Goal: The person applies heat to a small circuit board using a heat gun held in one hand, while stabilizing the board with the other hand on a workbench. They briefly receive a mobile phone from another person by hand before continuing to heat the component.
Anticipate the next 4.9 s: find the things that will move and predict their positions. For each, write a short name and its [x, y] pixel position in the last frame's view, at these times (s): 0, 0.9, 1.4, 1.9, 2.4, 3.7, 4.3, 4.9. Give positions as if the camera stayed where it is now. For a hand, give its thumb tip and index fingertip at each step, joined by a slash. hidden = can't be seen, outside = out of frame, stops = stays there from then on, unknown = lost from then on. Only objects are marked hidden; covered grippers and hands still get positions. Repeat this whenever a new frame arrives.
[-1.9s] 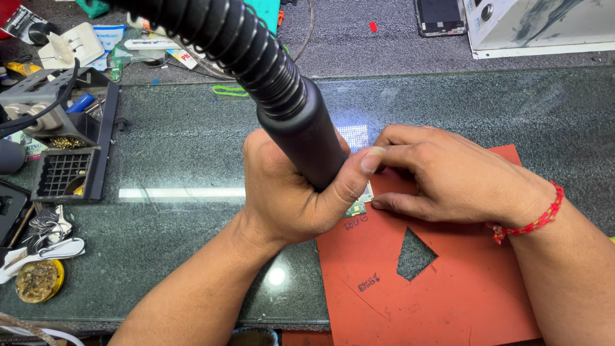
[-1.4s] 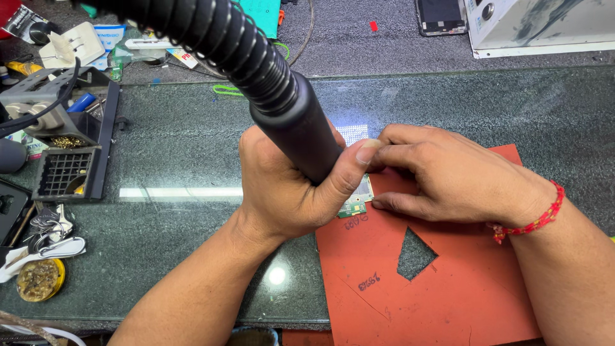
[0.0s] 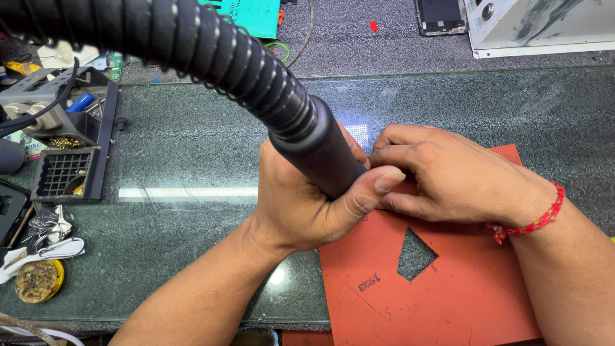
black heat gun with hose: [320, 151] [325, 156] [308, 140] [306, 141] [293, 127] [283, 111] [271, 105] [279, 109]
small green circuit board: hidden hidden [361, 204] [360, 202] [357, 197] [349, 197] stops
left hand: [394, 179]/[356, 182] [399, 187]/[358, 187] [389, 162]/[355, 175] [385, 164]/[349, 175] [361, 144]/[343, 168] [347, 129]/[326, 165] [337, 115]/[322, 154] [347, 118]/[328, 151]
right hand: [381, 200]/[374, 172] [382, 199]/[373, 171] [378, 203]/[369, 169] [377, 204]/[368, 169] [379, 204]/[364, 169] [368, 221]/[355, 178] [373, 216]/[355, 177] [374, 215]/[357, 177]

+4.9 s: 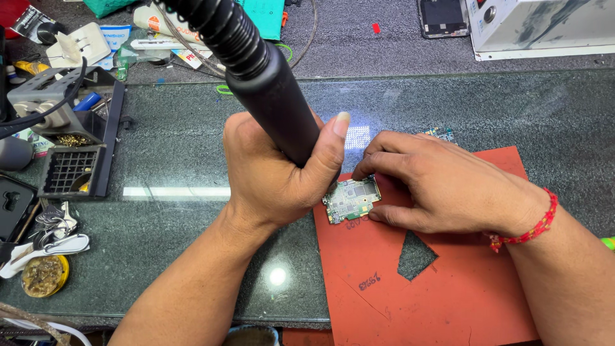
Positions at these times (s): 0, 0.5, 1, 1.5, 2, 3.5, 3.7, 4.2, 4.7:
black heat gun with hose: [279, 110] [270, 106] [282, 117] [284, 118] [293, 119] [285, 112] [286, 112] [290, 113] [284, 114]
left hand: [346, 119]/[328, 151] [341, 116]/[322, 151] [355, 126]/[324, 150] [350, 129]/[326, 160] [361, 140]/[340, 166] [356, 122]/[335, 168] [358, 124]/[332, 161] [359, 127]/[340, 174] [356, 127]/[331, 162]

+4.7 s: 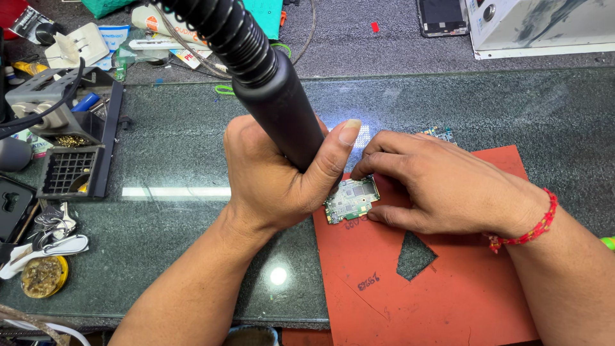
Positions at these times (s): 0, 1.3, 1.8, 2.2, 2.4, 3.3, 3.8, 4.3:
black heat gun with hose: [282, 114] [281, 113] [292, 116] [285, 116] [293, 116] [294, 126] [298, 128] [285, 125]
left hand: [355, 127]/[329, 162] [352, 128]/[330, 174] [365, 133]/[345, 172] [359, 131]/[336, 174] [363, 133]/[342, 167] [369, 145]/[344, 171] [373, 148]/[338, 176] [359, 144]/[335, 175]
right hand: [372, 217]/[357, 178] [375, 216]/[356, 178] [375, 217]/[355, 176] [373, 218]/[357, 178] [373, 218]/[358, 177] [374, 216]/[355, 166] [374, 217]/[358, 168] [371, 217]/[352, 166]

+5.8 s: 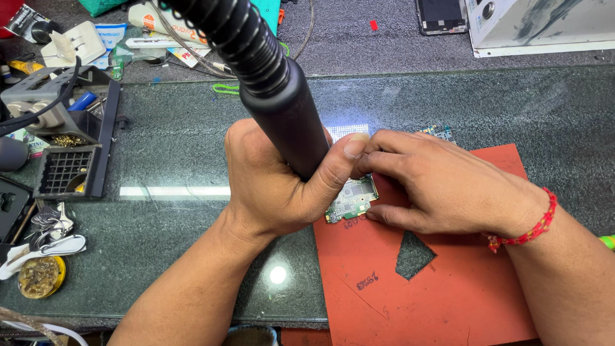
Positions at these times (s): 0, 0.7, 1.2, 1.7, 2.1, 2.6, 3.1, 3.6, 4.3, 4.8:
black heat gun with hose: [288, 122] [282, 119] [273, 127] [292, 139] [291, 137] [299, 142] [294, 137] [302, 138] [288, 130] [287, 128]
left hand: [364, 142]/[336, 170] [359, 137]/[333, 171] [355, 137]/[329, 151] [372, 159]/[338, 165] [371, 157]/[337, 163] [376, 172]/[339, 170] [374, 164]/[338, 172] [379, 165]/[343, 176] [373, 154]/[339, 163] [368, 156]/[338, 161]

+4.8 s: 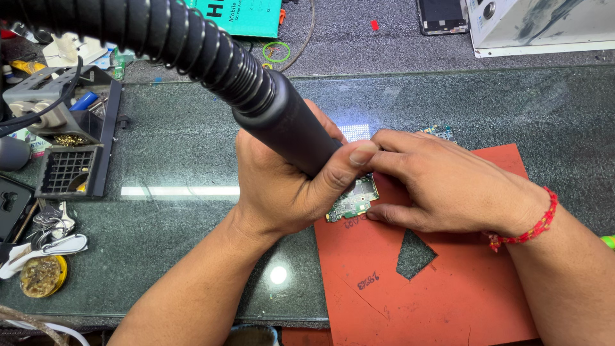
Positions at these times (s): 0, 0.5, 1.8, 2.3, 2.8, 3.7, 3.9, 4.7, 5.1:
black heat gun with hose: [288, 128] [291, 131] [306, 138] [300, 128] [279, 109] [271, 120] [274, 110] [286, 120] [299, 141]
small green circuit board: [353, 199] [354, 199] [348, 207] [348, 207] [348, 207] [348, 207] [348, 207] [355, 202] [374, 221]
left hand: [370, 156]/[340, 161] [371, 158]/[342, 166] [376, 151]/[337, 189] [373, 141]/[335, 187] [342, 112]/[334, 158] [332, 123]/[324, 156] [341, 120]/[326, 161] [360, 130]/[341, 158] [369, 165]/[354, 176]
right hand: [375, 215]/[354, 167] [375, 215]/[356, 167] outside [550, 14]/outside unknown

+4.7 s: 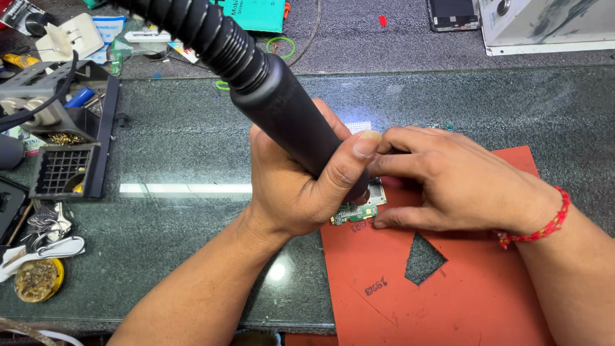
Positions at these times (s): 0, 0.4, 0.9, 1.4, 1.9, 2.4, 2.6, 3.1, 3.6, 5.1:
black heat gun with hose: [293, 124] [307, 146] [301, 139] [305, 138] [305, 141] [321, 155] [312, 149] [314, 150] [330, 165] [376, 175]
small green circuit board: [358, 205] [378, 224] [379, 222] [376, 223] [372, 223] [373, 230] [372, 225] [372, 226] [375, 235] hidden
left hand: [370, 135]/[350, 162] [380, 171]/[362, 181] [383, 170]/[360, 178] [386, 164]/[364, 177] [385, 173]/[363, 172] [401, 199]/[368, 187] [395, 186]/[367, 177] [404, 190]/[365, 180] [406, 212]/[367, 186] [420, 239]/[377, 193]
right hand: [382, 222]/[374, 177] [399, 240]/[367, 185] [401, 239]/[369, 186] [399, 241]/[376, 190] [395, 240]/[362, 183] [393, 240]/[373, 199] [393, 241]/[375, 199] [392, 240]/[376, 199] [394, 238]/[379, 202] [384, 267]/[377, 215]

